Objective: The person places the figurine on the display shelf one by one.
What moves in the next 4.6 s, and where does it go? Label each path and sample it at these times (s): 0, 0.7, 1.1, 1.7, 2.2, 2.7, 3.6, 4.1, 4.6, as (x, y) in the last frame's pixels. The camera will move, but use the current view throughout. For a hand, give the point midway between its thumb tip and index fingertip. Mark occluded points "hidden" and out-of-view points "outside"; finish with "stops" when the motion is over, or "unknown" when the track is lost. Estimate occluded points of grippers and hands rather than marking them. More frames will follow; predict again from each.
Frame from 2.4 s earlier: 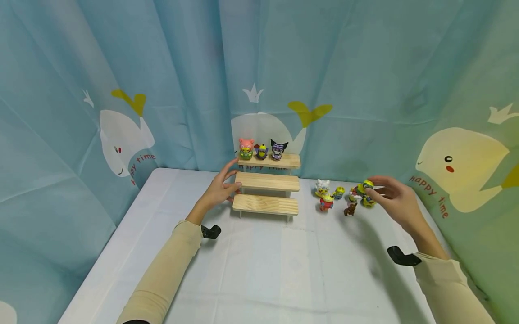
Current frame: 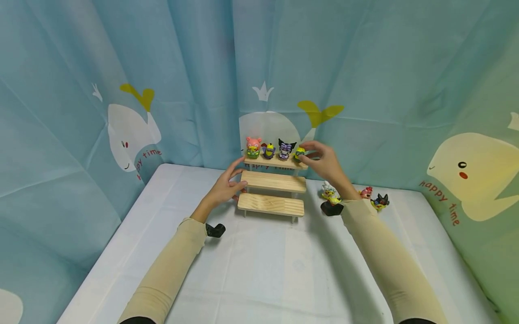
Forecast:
right hand: (309, 151) (309, 151) (317, 151) (352, 166) (373, 181) (379, 194) (375, 208) (370, 210) (369, 211)

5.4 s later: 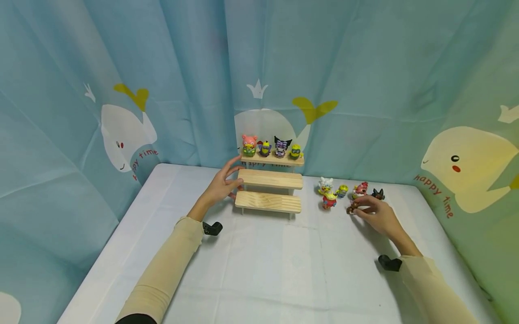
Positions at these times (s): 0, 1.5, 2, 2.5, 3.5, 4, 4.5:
brown animal figurine: (353, 207) (364, 199) (364, 196) (352, 183) (296, 170) (273, 169) (259, 170)
right hand: (365, 207) (378, 198) (378, 196) (364, 184) (308, 169) (285, 168) (269, 169)

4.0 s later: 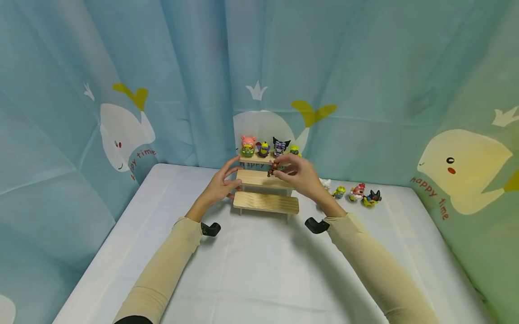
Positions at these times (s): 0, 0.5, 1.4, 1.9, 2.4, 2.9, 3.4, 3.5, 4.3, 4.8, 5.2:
brown animal figurine: (272, 169) (257, 171) (245, 172) stops
right hand: (283, 169) (268, 169) (256, 170) (255, 170) (254, 170) (256, 170) (273, 176) (280, 178) (337, 183) (347, 187) (345, 194)

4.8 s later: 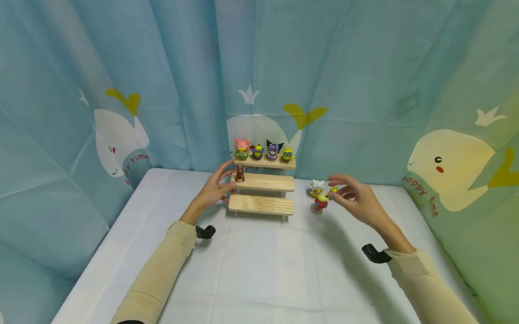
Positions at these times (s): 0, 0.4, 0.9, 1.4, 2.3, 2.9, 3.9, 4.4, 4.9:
green alien figurine in red outfit: (321, 202) (321, 202) (321, 201) (320, 201) (321, 201) (320, 202) (334, 193) (330, 189) (312, 179)
right hand: (339, 187) (338, 195) (333, 200) (331, 199) (330, 200) (330, 200) (345, 189) (339, 186) (322, 177)

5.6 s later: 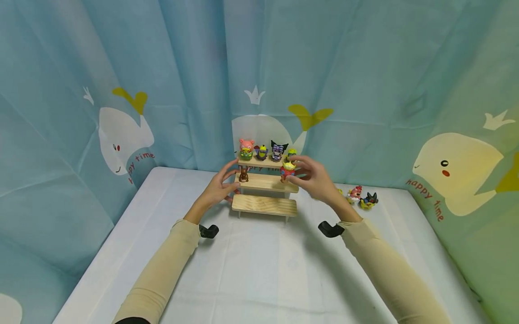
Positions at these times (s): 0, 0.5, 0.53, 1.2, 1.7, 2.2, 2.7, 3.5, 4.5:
green alien figurine in red outfit: (287, 171) (271, 170) (271, 170) (260, 172) stops
right hand: (298, 169) (280, 167) (279, 167) (270, 169) (267, 169) (266, 170) (266, 170) (296, 182) (378, 209)

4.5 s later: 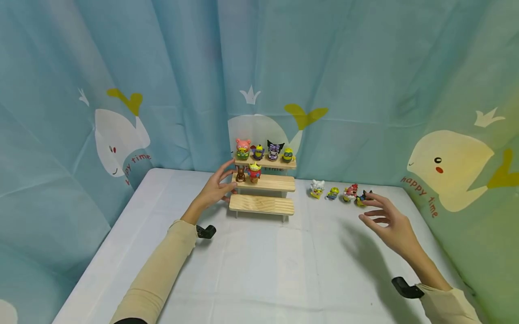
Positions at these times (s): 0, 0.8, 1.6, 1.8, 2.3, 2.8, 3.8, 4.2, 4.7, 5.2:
yellow figurine with black hat: (363, 198) (363, 198) (365, 197) (365, 197) (365, 198) (369, 198) (375, 191) (376, 187) (363, 179) (341, 176)
right hand: (373, 207) (384, 199) (376, 196) (375, 197) (375, 197) (379, 198) (384, 191) (386, 187) (373, 180) (351, 177)

